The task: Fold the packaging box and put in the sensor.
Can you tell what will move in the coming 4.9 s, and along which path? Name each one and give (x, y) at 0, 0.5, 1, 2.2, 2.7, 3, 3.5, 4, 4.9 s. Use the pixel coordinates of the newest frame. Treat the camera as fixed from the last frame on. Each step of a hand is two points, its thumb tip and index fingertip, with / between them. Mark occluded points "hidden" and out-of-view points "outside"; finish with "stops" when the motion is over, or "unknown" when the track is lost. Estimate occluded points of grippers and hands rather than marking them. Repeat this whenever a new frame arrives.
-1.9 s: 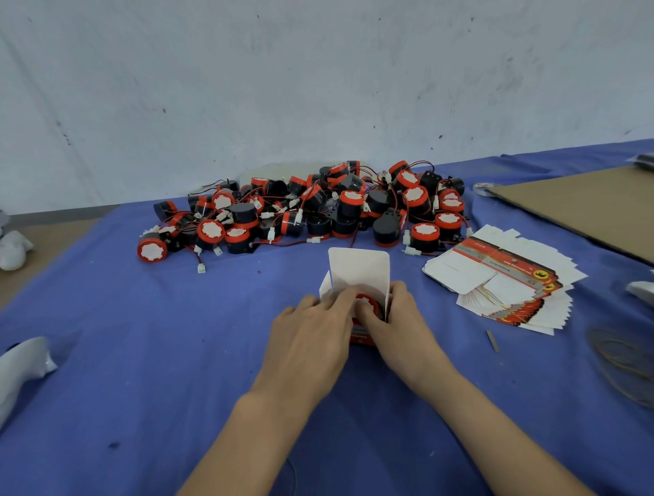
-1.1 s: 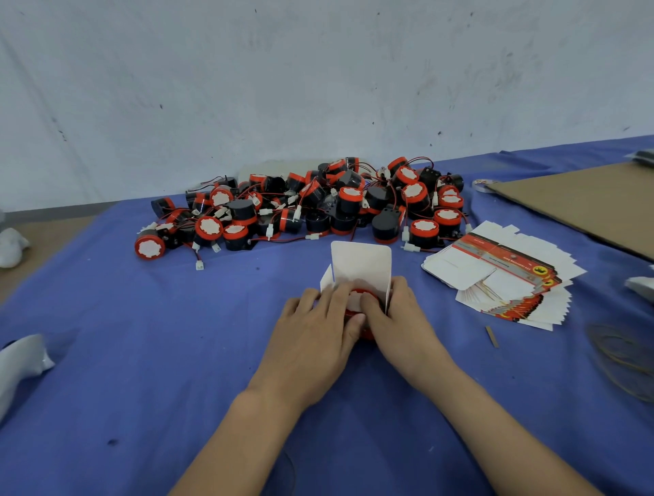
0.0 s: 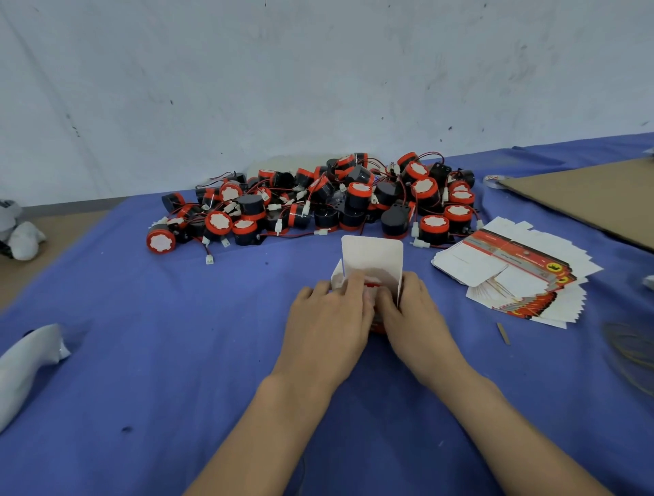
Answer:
red and white packaging box: (372, 302) (360, 307) (369, 292) (366, 304) (373, 298) (379, 297) (386, 291) (383, 291) (388, 302)
round red and black sensor: (372, 289) (358, 309) (369, 294) (367, 311) hidden hidden hidden hidden hidden
left hand: (363, 293)/(359, 282) (319, 304)/(329, 295) (330, 288)/(335, 266) (333, 291)/(354, 286) (356, 278)/(371, 266) (362, 274)/(378, 267) (369, 260)/(385, 267) (370, 269)/(381, 256) (370, 272)/(383, 264)
right hand: (384, 286)/(385, 295) (369, 293)/(362, 279) (394, 272)/(370, 256) (392, 281)/(373, 274) (393, 266)/(376, 264) (411, 256)/(379, 270) (400, 260)/(384, 265) (396, 254)/(381, 275) (407, 251)/(375, 265)

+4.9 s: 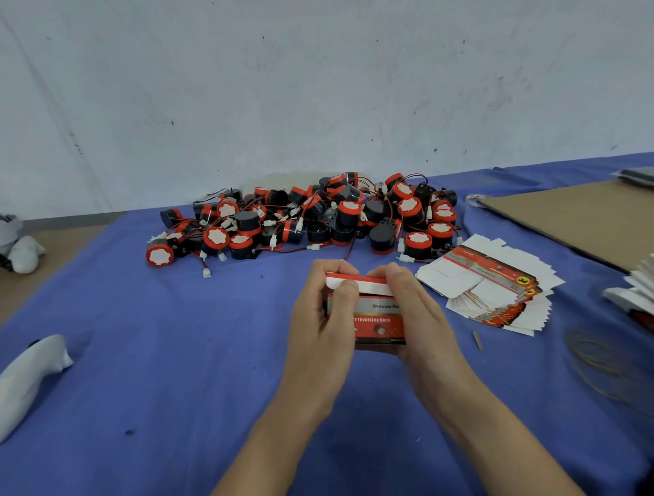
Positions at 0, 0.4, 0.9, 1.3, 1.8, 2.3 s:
left hand: (354, 284)/(365, 277) (340, 271)/(368, 287) (330, 284)/(358, 291) (339, 277)/(355, 280) (335, 287)/(342, 273) (334, 288)/(335, 287)
right hand: (386, 266)/(359, 278) (403, 256)/(362, 279) (370, 286)/(354, 295) (366, 276)/(353, 290) (369, 280)/(353, 290) (371, 280)/(354, 288)

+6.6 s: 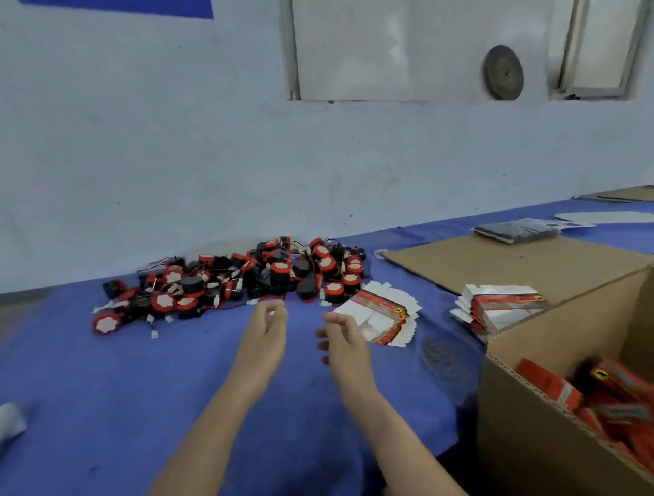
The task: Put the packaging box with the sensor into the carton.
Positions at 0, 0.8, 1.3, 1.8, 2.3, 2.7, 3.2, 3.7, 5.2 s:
red and white packaging box: (370, 308) (352, 308) (278, 327) (260, 341) (273, 335) (274, 323) (257, 321) (238, 326) (283, 316)
left hand: (283, 303)/(287, 302) (246, 350)/(247, 354) (269, 331)/(275, 317) (267, 331)/(274, 321) (274, 367)/(284, 339) (230, 329)/(225, 303) (249, 318)/(236, 308) (233, 319)/(231, 310) (287, 308)/(286, 293)
right hand: (332, 328)/(323, 322) (326, 315)/(339, 311) (299, 294)/(304, 280) (266, 322)/(273, 307) (296, 304)/(287, 306) (302, 326)/(303, 297) (261, 332)/(289, 290) (268, 340)/(266, 306) (270, 323)/(298, 279)

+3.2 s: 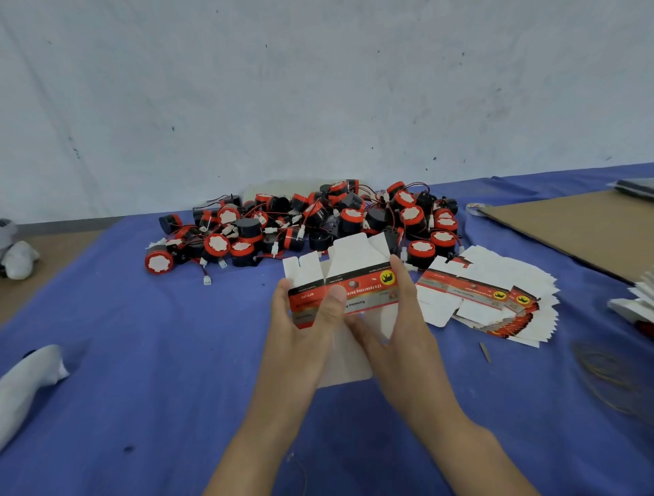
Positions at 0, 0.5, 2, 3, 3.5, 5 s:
red and white packaging box: (343, 294) (313, 297) (382, 292) (357, 334) (356, 336) (384, 328)
left hand: (336, 290)/(311, 268) (309, 287)/(303, 271) (398, 282)/(385, 254) (332, 281)/(375, 281) (340, 288)/(372, 279) (388, 315)/(377, 283)
right hand: (346, 308)/(398, 251) (355, 321)/(354, 270) (364, 300)/(409, 233) (359, 334)/(362, 297) (362, 330)/(360, 309) (377, 332)/(387, 269)

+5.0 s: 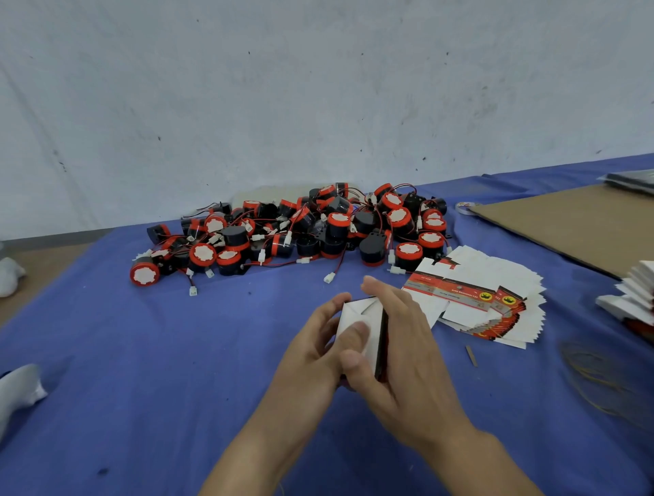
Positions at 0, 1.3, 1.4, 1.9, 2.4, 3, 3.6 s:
red and white packaging box: (361, 337) (339, 331) (332, 334) (319, 333) (347, 356) stops
round red and black sensor: (373, 250) (373, 250) (373, 250) (373, 250) (373, 250) (381, 251) (386, 175)
left hand: (362, 324)/(354, 290) (329, 309)/(349, 307) (341, 319)/(351, 311) (342, 353)/(349, 328) (360, 244)/(354, 213) (379, 249)/(369, 248) (394, 173)/(355, 168)
right hand: (346, 343)/(360, 276) (359, 331)/(354, 276) (352, 337)/(347, 284) (385, 330)/(367, 287) (410, 283)/(398, 260) (457, 261)/(451, 247) (460, 260)/(459, 243)

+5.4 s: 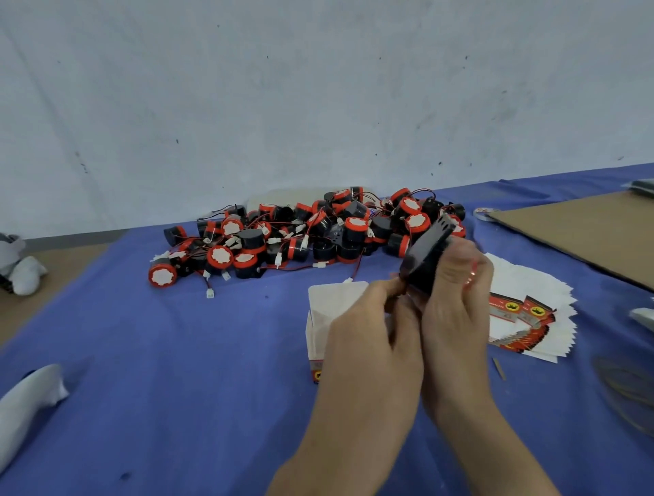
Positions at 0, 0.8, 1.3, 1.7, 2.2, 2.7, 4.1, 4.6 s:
red and white packaging box: (323, 343) (323, 343) (323, 343) (341, 353) (329, 351) (331, 351) (339, 354) (341, 355)
round red and black sensor: (433, 262) (410, 277) (348, 270) (323, 294) (320, 343) (326, 344) (335, 346) (335, 345)
left hand: (409, 291)/(438, 286) (381, 305)/(381, 247) (314, 274)/(325, 249) (283, 278)/(307, 262) (294, 321)/(313, 313) (309, 314)/(294, 312) (305, 330)/(314, 319) (307, 336)/(315, 321)

